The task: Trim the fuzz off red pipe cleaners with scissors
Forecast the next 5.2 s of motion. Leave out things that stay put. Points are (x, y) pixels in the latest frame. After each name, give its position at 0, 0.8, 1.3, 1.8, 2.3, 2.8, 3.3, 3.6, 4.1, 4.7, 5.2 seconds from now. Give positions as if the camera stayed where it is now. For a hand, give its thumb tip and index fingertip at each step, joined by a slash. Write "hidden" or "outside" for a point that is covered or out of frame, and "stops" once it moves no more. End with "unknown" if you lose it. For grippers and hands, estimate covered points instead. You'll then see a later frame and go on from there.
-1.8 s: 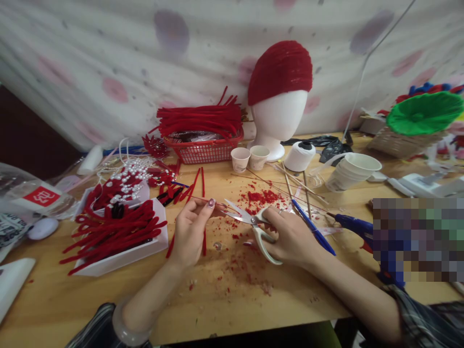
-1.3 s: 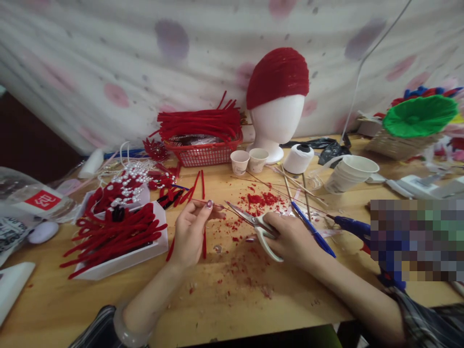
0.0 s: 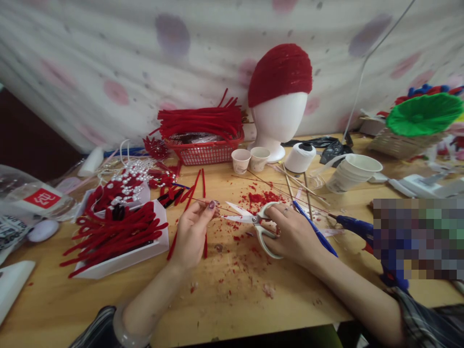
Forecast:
white-handled scissors: (255, 219) (253, 221) (252, 222) (253, 222) (253, 222) (254, 221) (262, 213) (277, 196) (263, 206) (262, 204) (260, 189)
thin trimmed red pipe cleaner: (225, 209) (223, 211) (222, 211) (221, 208) (221, 208) (220, 207) (226, 208) (227, 204) (221, 200) (221, 198) (223, 204)
left hand: (214, 204)/(214, 205) (215, 206)/(212, 209) (216, 206)/(214, 207) (213, 206)/(213, 207) (213, 206)/(212, 206) (212, 206)/(212, 206) (211, 204)/(209, 205) (206, 199)/(204, 201) (195, 195)/(194, 201) (195, 195)/(198, 195) (199, 197)/(199, 196)
right hand: (257, 228)/(263, 224) (259, 228)/(264, 224) (254, 231)/(262, 227) (254, 232)/(265, 229) (254, 231)/(266, 231) (255, 229)/(268, 230) (263, 223)/(273, 226) (274, 207)/(281, 206) (262, 203)/(273, 206) (263, 204)/(274, 208) (255, 195)/(259, 207)

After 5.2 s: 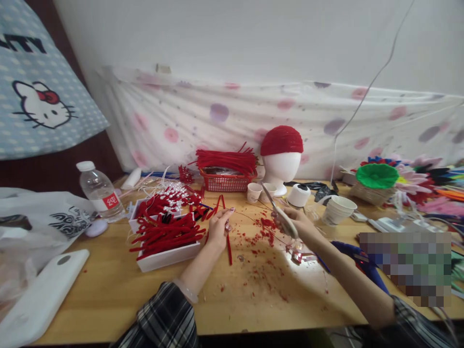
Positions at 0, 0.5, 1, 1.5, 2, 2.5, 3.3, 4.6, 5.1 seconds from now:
white-handled scissors: (276, 210) (280, 211) (283, 223) (288, 224) (283, 228) (275, 236) (268, 242) (288, 229) (276, 236)
thin trimmed red pipe cleaner: (250, 218) (256, 224) (262, 221) (266, 224) (267, 230) (270, 244) (268, 240) (272, 246) (262, 231)
left hand: (235, 211)/(232, 212) (241, 212)/(237, 214) (240, 209)/(235, 212) (242, 213)/(238, 215) (241, 212)/(237, 216) (246, 218)/(244, 224) (248, 221)/(244, 227) stops
right hand: (274, 213)/(274, 224) (274, 221)/(278, 219) (276, 234)/(283, 228) (281, 238)/(287, 232) (280, 245)/(288, 239) (277, 243)/(282, 240) (275, 247)/(278, 245) (283, 236)/(292, 234) (277, 241)/(283, 239)

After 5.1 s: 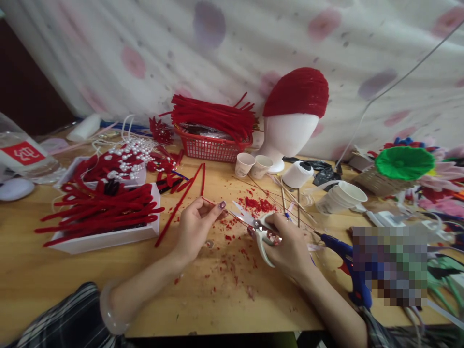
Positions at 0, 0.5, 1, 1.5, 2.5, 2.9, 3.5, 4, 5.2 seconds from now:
white-handled scissors: (257, 225) (253, 226) (251, 226) (251, 227) (272, 214) (274, 215) (272, 222) (258, 225) (258, 225)
thin trimmed red pipe cleaner: (239, 220) (234, 220) (233, 220) (233, 220) (239, 215) (240, 210) (246, 221) (238, 215) (238, 219)
left hand: (225, 203)/(218, 208) (225, 204)/(220, 210) (222, 209)/(222, 208) (222, 209)/(222, 210) (214, 200)/(211, 202) (208, 195)/(205, 197) (229, 208)/(225, 208) (227, 205)/(221, 208) (230, 210)/(225, 214)
right hand: (258, 231)/(266, 231) (251, 234)/(260, 231) (251, 234)/(259, 232) (251, 234)/(258, 232) (262, 226)/(273, 224) (260, 229)/(272, 223) (258, 230)/(271, 227) (261, 231)/(266, 227) (262, 229)/(267, 227)

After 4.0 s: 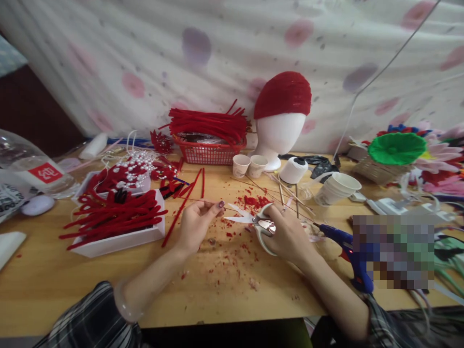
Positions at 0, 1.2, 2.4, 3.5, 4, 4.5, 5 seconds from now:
white-handled scissors: (255, 219) (255, 220) (255, 222) (268, 211) (255, 220) stops
left hand: (223, 202)/(219, 206) (226, 206)/(222, 211) (227, 206)/(222, 210) (220, 200)/(216, 207) (226, 206)/(223, 211) stops
right hand: (259, 225)/(263, 221) (260, 223)/(264, 221) (256, 226)/(264, 224) (263, 216)/(277, 214) (260, 222)/(262, 219) stops

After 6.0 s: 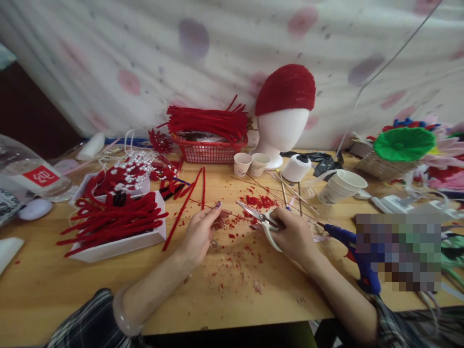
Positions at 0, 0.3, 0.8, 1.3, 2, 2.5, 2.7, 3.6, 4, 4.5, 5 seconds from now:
white-handled scissors: (262, 218) (276, 210) (285, 203) (293, 198) (291, 200) (310, 199) (320, 196) (288, 209) (265, 219) stops
thin trimmed red pipe cleaner: (238, 217) (241, 213) (240, 205) (242, 206) (242, 207) (250, 205) (259, 198) (248, 201) (235, 202) stops
left hand: (224, 206)/(227, 211) (220, 202)/(222, 206) (209, 193)/(211, 199) (208, 195)/(210, 200) (211, 193)/(208, 197) (222, 199)/(211, 197) (228, 191)/(216, 189) (229, 192)/(219, 190) (222, 194)/(217, 195) (229, 199)/(221, 200) (228, 199)/(220, 199)
right hand: (260, 223)/(277, 228) (262, 221)/(277, 217) (268, 212)/(278, 211) (277, 204)/(283, 209) (274, 209)/(283, 210) (291, 204)/(296, 203) (299, 200)/(305, 200) (276, 216)/(290, 217) (262, 229)/(273, 224) stops

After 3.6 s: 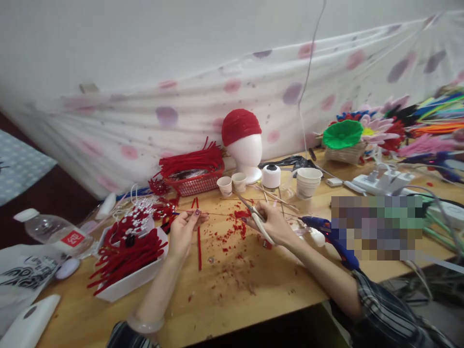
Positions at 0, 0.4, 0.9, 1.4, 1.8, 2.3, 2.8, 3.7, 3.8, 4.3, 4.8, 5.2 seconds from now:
white-handled scissors: (254, 213) (242, 226) (241, 227) (241, 226) (241, 226) (241, 226) (247, 220) (241, 225) stops
thin trimmed red pipe cleaner: (221, 215) (213, 218) (212, 221) (212, 219) (211, 218) (211, 219) (215, 218) (211, 220) stops
right hand: (245, 221)/(259, 218) (242, 235)/(250, 229) (242, 235)/(250, 230) (241, 234)/(252, 230) (241, 232)/(252, 230) (243, 231)/(253, 230) (243, 227)/(255, 223) (241, 230)/(251, 226) stops

